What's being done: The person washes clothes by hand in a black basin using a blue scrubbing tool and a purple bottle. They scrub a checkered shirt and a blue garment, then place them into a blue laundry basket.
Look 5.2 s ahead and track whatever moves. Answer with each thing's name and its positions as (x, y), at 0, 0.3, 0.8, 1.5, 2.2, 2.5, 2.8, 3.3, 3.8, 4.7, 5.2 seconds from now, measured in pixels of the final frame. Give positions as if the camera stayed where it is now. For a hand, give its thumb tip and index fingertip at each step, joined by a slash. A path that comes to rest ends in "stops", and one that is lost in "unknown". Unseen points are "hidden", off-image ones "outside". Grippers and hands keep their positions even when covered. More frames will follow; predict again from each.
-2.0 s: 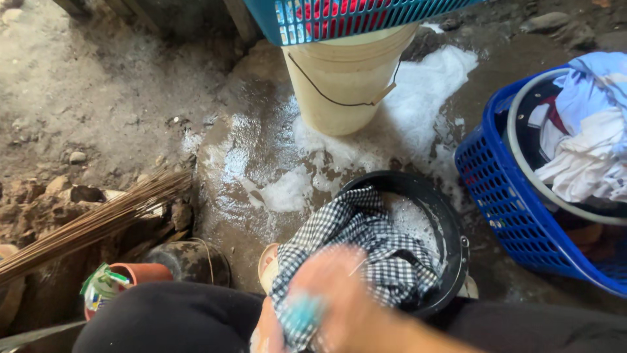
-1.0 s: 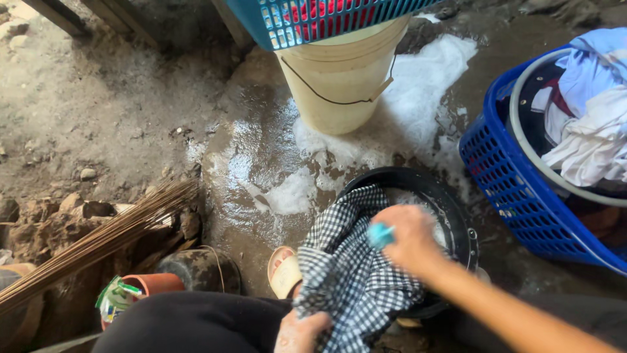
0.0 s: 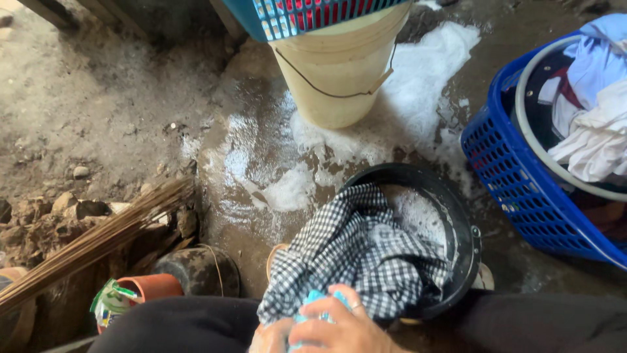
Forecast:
black and white checkered garment: (348, 255) (342, 274) (349, 267) (366, 243) (343, 274) (352, 276) (353, 274) (369, 250) (374, 248) (354, 273) (372, 279)
light blue scrub brush: (315, 306) (394, 214) (387, 212) (330, 300) (376, 232) (393, 250) (407, 231) (304, 322) (307, 311) (436, 227) (436, 227)
left hand: (298, 336)/(299, 331) (298, 333)/(298, 328) (314, 295)/(295, 278) (319, 308)/(297, 291) (314, 323)/(298, 300) (297, 276)/(308, 268) (309, 288)/(303, 272) (304, 303)/(294, 282) (316, 307)/(304, 283) (302, 282)/(270, 257) (316, 315)/(284, 249)
right hand: (342, 276)/(337, 272) (394, 228)/(406, 202) (382, 226)/(391, 201) (334, 309)/(325, 298) (378, 243)/(368, 224) (394, 259)/(374, 240) (408, 249)/(389, 230) (319, 290)/(318, 295) (322, 276)/(322, 272) (396, 243)/(379, 216) (428, 208)/(413, 207)

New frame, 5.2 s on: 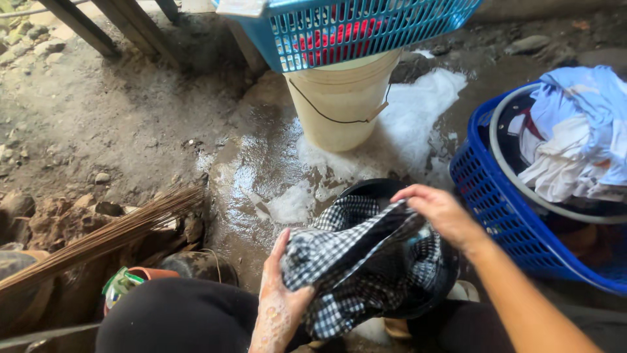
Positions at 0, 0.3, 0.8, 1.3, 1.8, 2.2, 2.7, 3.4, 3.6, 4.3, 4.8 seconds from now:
black and white checkered garment: (358, 263) (363, 265) (380, 258) (352, 269) (347, 268) (339, 276) (343, 276) (359, 264) (342, 283) (337, 282) (344, 281)
light blue scrub brush: (415, 238) (415, 238) (415, 238) (389, 219) (393, 224) (375, 220) (340, 260) (328, 296) (386, 233) (360, 264) (380, 233)
left hand: (308, 288)/(284, 230) (320, 279)/(325, 273) (380, 285)/(359, 255) (337, 291)/(332, 290) (321, 306)/(312, 309) (310, 300)/(311, 285) (319, 310)/(311, 297) (305, 314)/(306, 287) (301, 317)/(306, 284) (317, 304)/(299, 289) (320, 311)/(313, 297)
right hand: (408, 206)/(396, 206) (414, 207)/(411, 210) (417, 201)/(417, 211) (384, 225)/(393, 227) (386, 238)/(399, 211) (377, 236)/(383, 215) (317, 284)/(323, 260) (312, 331)/(305, 292) (362, 260)/(359, 232) (347, 258)/(370, 247) (377, 241)/(378, 212)

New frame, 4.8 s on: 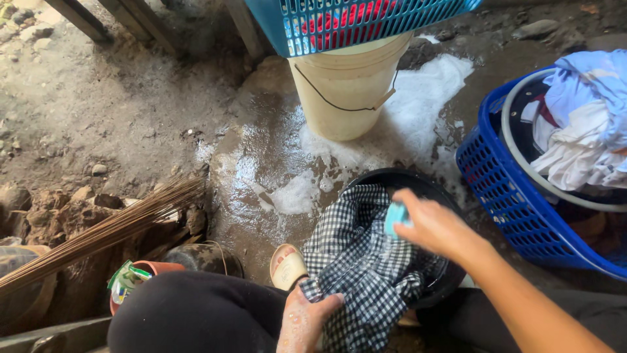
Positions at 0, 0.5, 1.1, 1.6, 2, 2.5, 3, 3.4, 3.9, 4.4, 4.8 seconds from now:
black and white checkered garment: (362, 267) (367, 263) (355, 268) (350, 271) (356, 265) (360, 277) (359, 268) (396, 246) (449, 245) (476, 235) (424, 243)
light blue scrub brush: (396, 219) (395, 203) (376, 232) (381, 227) (384, 229) (370, 223) (372, 211) (407, 206) hidden hidden hidden
left hand: (340, 297)/(330, 283) (337, 287)/(332, 279) (315, 310)/(314, 304) (294, 301)/(293, 300) (319, 269)/(310, 266) (319, 287)/(317, 292) (311, 277)/(313, 279) (400, 244)/(398, 233) (423, 215)/(401, 187) outside/(616, 113) (407, 258)/(393, 254)
right hand: (396, 227)/(396, 196) (391, 209)/(401, 202) (368, 241)/(375, 227) (375, 240)/(381, 226) (379, 240)/(387, 229) (363, 234)/(369, 219) (364, 223)/(366, 207) (384, 224)/(381, 218) (511, 177)/(500, 188) (547, 167)/(517, 135) (490, 273)/(477, 258)

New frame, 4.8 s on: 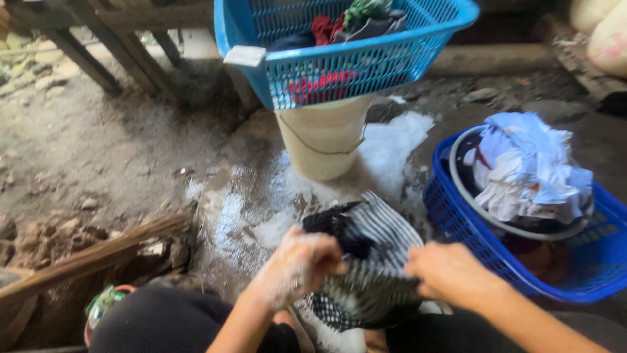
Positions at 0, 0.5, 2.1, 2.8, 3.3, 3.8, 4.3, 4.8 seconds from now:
black and white checkered garment: (364, 263) (343, 277) (335, 277) (332, 280) (336, 289) (358, 268) (354, 280) (361, 276)
light blue scrub brush: hidden hidden (364, 241) (360, 234) (324, 251) (302, 278) (333, 257) (322, 266)
left hand: (342, 269)/(333, 267) (309, 279)/(292, 271) (292, 300)/(298, 286) (288, 277)/(302, 274) (308, 281)/(317, 278) (305, 287)/(312, 285) (303, 284)/(316, 283) (294, 279)/(311, 278)
right hand: (424, 291)/(413, 278) (368, 265)/(379, 254) (358, 250)/(371, 237) (365, 234)/(379, 231) (321, 266)/(340, 249) (307, 285)/(315, 265) (320, 268)/(328, 255) (315, 275)/(323, 261)

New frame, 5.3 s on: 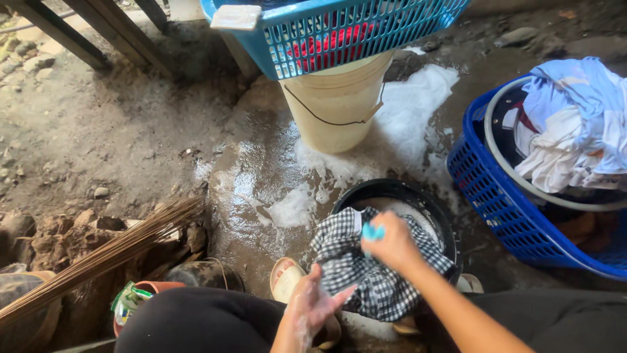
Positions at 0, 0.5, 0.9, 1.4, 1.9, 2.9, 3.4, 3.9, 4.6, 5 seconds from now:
black and white checkered garment: (372, 270) (374, 273) (370, 273) (367, 272) (357, 257) (366, 270) (367, 260) (365, 264) (361, 265) (374, 254)
light blue scrub brush: (373, 231) (404, 196) (394, 207) (394, 207) (391, 206) (383, 204) (334, 276) (383, 209) (372, 227) (342, 243)
left hand: (319, 264)/(329, 263) (300, 298)/(297, 269) (331, 255)/(333, 243) (317, 243)/(324, 236) (292, 211)/(300, 208) (339, 232)/(341, 210) (345, 229)/(358, 218) (334, 226)/(348, 217) (341, 226)/(347, 218) (348, 231)/(361, 231)
right hand: (366, 240)/(377, 228) (417, 173)/(412, 185) (381, 231)/(399, 224) (407, 244)/(395, 220) (402, 246)/(384, 223) (375, 215)/(392, 211) (335, 285)/(336, 274) (373, 212)/(385, 206) (362, 240)/(380, 228) (341, 253)/(344, 235)

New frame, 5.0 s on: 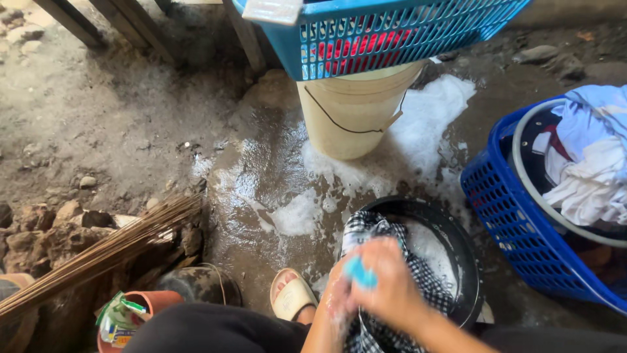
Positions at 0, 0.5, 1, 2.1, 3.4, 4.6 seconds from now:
black and white checkered garment: (387, 279) (385, 280) (382, 305) (387, 304) (386, 312) (374, 308)
light blue scrub brush: (361, 272) (364, 301) (368, 257) (389, 223) (406, 300) (408, 262)
left hand: (359, 252)/(373, 252) (360, 253)/(377, 255) (356, 254)/(374, 253) (353, 286)/(360, 244) (357, 263)/(365, 265) (343, 257)/(321, 244)
right hand: (359, 282)/(364, 262) (367, 309)/(366, 292) (365, 265)/(367, 248) (371, 236)/(380, 224) (388, 273)/(382, 272) (401, 244)/(411, 240)

